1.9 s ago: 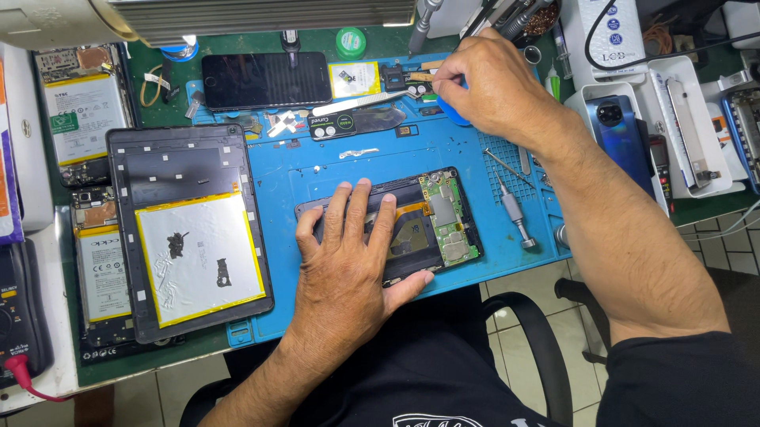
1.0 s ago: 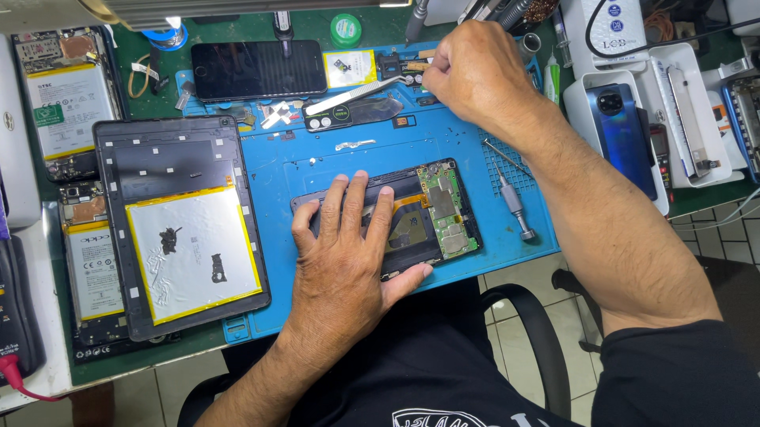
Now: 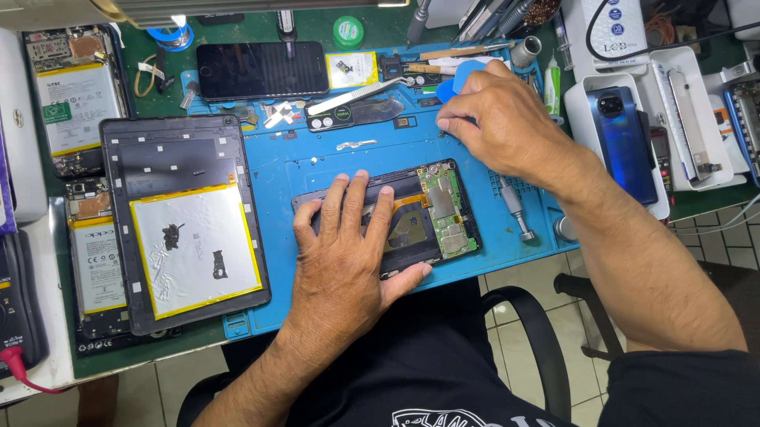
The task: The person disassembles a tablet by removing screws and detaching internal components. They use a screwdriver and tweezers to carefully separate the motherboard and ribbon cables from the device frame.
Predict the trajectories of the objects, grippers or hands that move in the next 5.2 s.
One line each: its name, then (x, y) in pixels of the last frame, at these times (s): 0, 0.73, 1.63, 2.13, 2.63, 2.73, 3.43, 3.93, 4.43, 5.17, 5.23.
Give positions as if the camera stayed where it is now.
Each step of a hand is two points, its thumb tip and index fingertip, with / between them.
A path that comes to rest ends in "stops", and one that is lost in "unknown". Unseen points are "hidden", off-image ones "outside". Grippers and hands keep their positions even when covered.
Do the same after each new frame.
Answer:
black plastic cover strip: (467, 204) (467, 204) (467, 204) (470, 200) (471, 199) (472, 200) (475, 154) (475, 148) (477, 155) stops
right hand: (441, 124)/(441, 123) (442, 122)/(441, 113) (470, 240)/(481, 222) (472, 233)/(479, 238) (477, 230)/(482, 236) (478, 229)/(484, 238) (482, 187)/(493, 192) (481, 182)/(493, 185) (524, 156)/(526, 148) (525, 163)/(536, 180) (527, 159)/(542, 177)

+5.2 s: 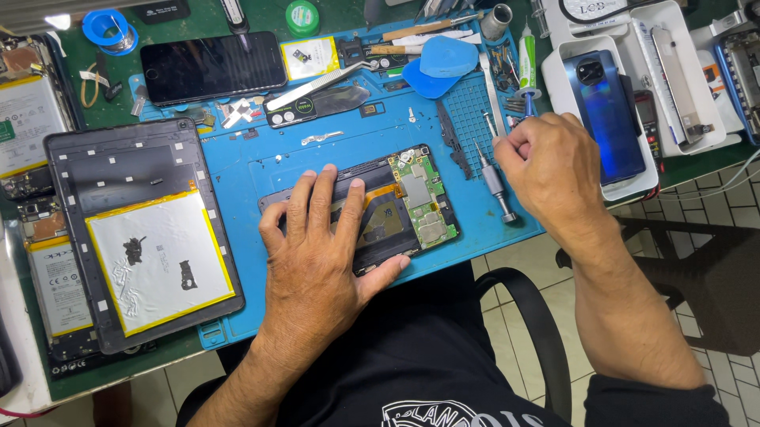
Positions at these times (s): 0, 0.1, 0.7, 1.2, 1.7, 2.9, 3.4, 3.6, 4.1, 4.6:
gray precision screwdriver: (493, 181) (493, 181) (513, 187) (466, 269) (518, 214) (481, 203) (477, 204) (477, 203) (476, 203) (483, 201)
left hand: (407, 261)/(357, 187) (407, 261)/(357, 187) (408, 260)/(357, 187) (436, 276)/(422, 280) (362, 242)/(377, 241) (376, 258)/(356, 260) (370, 272)/(339, 304) (369, 273)/(339, 304) (367, 269)/(337, 303) (290, 213)/(279, 196)
right hand: (502, 142)/(515, 158) (504, 137)/(520, 155) (504, 182)/(507, 161) (469, 273)/(466, 248) (499, 221)/(534, 174) (450, 204)/(450, 189) (442, 207)/(444, 189) (444, 205)/(446, 188) (445, 204)/(446, 188) (454, 198)/(451, 188)

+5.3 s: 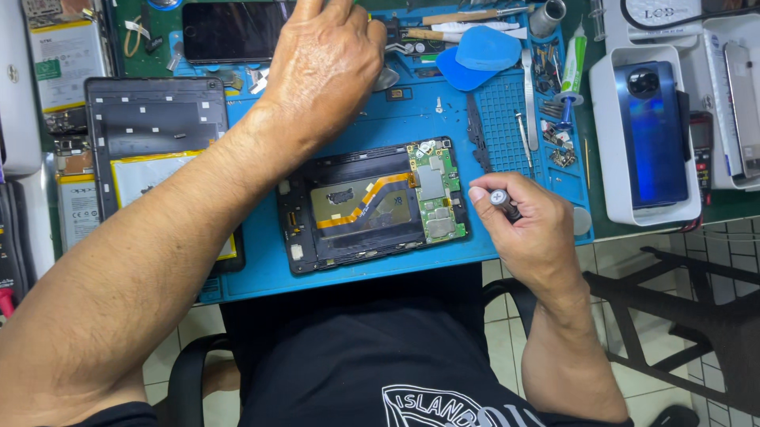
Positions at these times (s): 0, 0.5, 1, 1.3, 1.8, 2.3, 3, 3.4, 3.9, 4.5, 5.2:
curved metal tweezers: (373, 87) (398, 108) (410, 144) (416, 164) (427, 194) stops
left hand: (365, 42)/(361, 47) (340, 134)/(385, 107) (386, 189)/(383, 205) (394, 180)/(377, 203) (408, 177)/(389, 197) (409, 177)/(391, 197) (407, 179)/(387, 197) (410, 179)/(392, 197) (413, 182)/(389, 198) (414, 188)/(393, 206) (412, 187)/(393, 209)

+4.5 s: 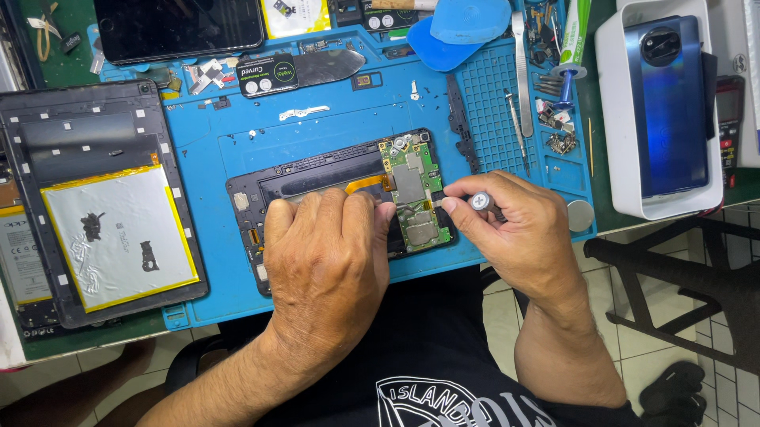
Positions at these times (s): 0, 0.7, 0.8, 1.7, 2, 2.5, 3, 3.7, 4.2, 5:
gray precision screwdriver: (488, 206) (488, 207) (488, 206) (487, 206) (488, 206) (489, 206) (489, 206) (487, 210) (465, 211) (447, 180)
curved metal tweezers: (406, 205) (405, 205) (405, 205) (406, 207) (405, 203) (408, 207) (404, 203) (383, 203) (292, 226) (279, 255)
left hand: (384, 199)/(362, 222) (382, 198)/(362, 224) (381, 198)/(362, 223) (386, 193)/(369, 221) (381, 195)/(361, 224) (385, 198)/(367, 225) (384, 191)/(366, 223) (377, 206)/(357, 212) (318, 236)/(266, 199) (273, 252)/(246, 228)
right hand: (445, 201)/(449, 194) (445, 201)/(449, 195) (445, 200)/(449, 195) (445, 200)/(449, 194) (445, 200)/(449, 193) (446, 199)/(450, 194) (445, 200)/(449, 193) (443, 202)/(447, 191) (434, 210)/(433, 212) (423, 206)/(441, 229)

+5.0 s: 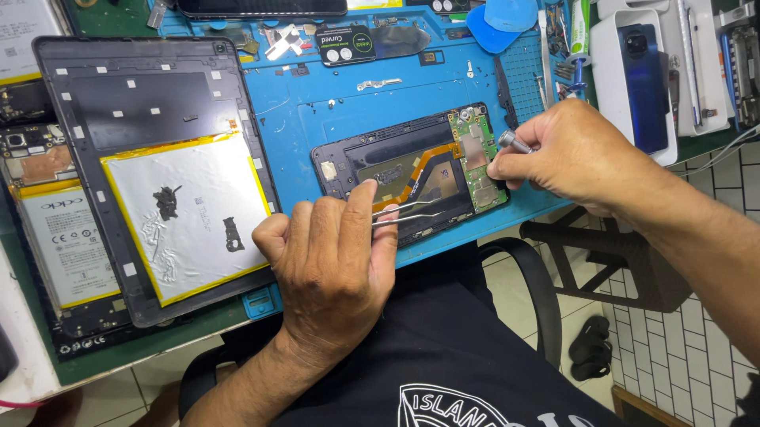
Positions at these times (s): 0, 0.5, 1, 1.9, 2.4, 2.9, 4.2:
gray precision screwdriver: (515, 144) (498, 144) (497, 140) (500, 138) (501, 141) (508, 145) (513, 148)
curved metal tweezers: (398, 213) (397, 214) (399, 215) (397, 208) (390, 203) stops
left hand: (382, 214)/(368, 187) (385, 218)/(368, 189) (385, 218)/(369, 191) (393, 218)/(370, 185) (399, 213)/(368, 180) (397, 215)/(365, 182) (399, 209)/(369, 184)
right hand: (489, 170)/(512, 187) (484, 174)/(500, 179) (456, 162)/(496, 174) (473, 169)/(499, 176) (483, 170)/(508, 177) (492, 168)/(526, 175) (500, 170)/(521, 181)

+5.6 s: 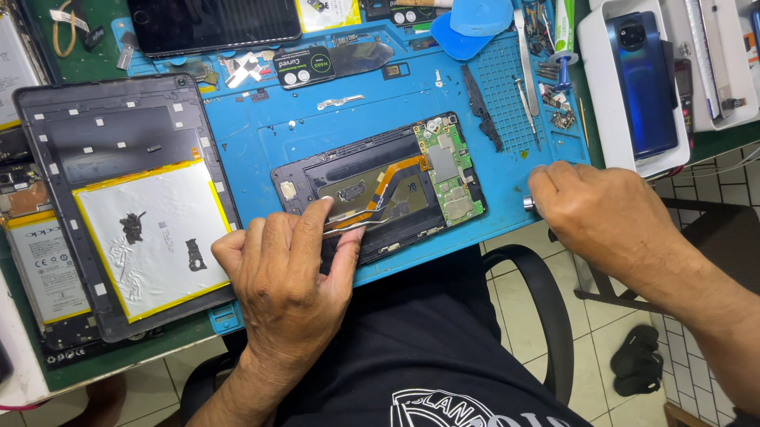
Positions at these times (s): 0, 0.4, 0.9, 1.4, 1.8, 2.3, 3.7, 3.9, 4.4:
gray precision screwdriver: (531, 204) (538, 193) (489, 170) (464, 157) (481, 152) (517, 144) (540, 137) stops
curved metal tweezers: (347, 223) (360, 222) (353, 224) (353, 226) (351, 226) (361, 227) (508, 196) (504, 195) (501, 194)
left hand: (361, 224)/(328, 205) (376, 223)/(338, 203) (359, 223)/(332, 203) (354, 226)/(329, 205) (353, 227)/(329, 205) (373, 239)/(343, 197) (433, 204)/(423, 194) (431, 205)/(423, 193) (432, 207)/(417, 191)
right hand: (550, 186)/(551, 176) (500, 189)/(498, 185) (470, 178)/(515, 197) (464, 175)/(493, 189) (469, 173)/(491, 188) (489, 161)/(487, 168) (511, 198)/(517, 177) (518, 193)/(512, 178) (526, 194)/(508, 176)

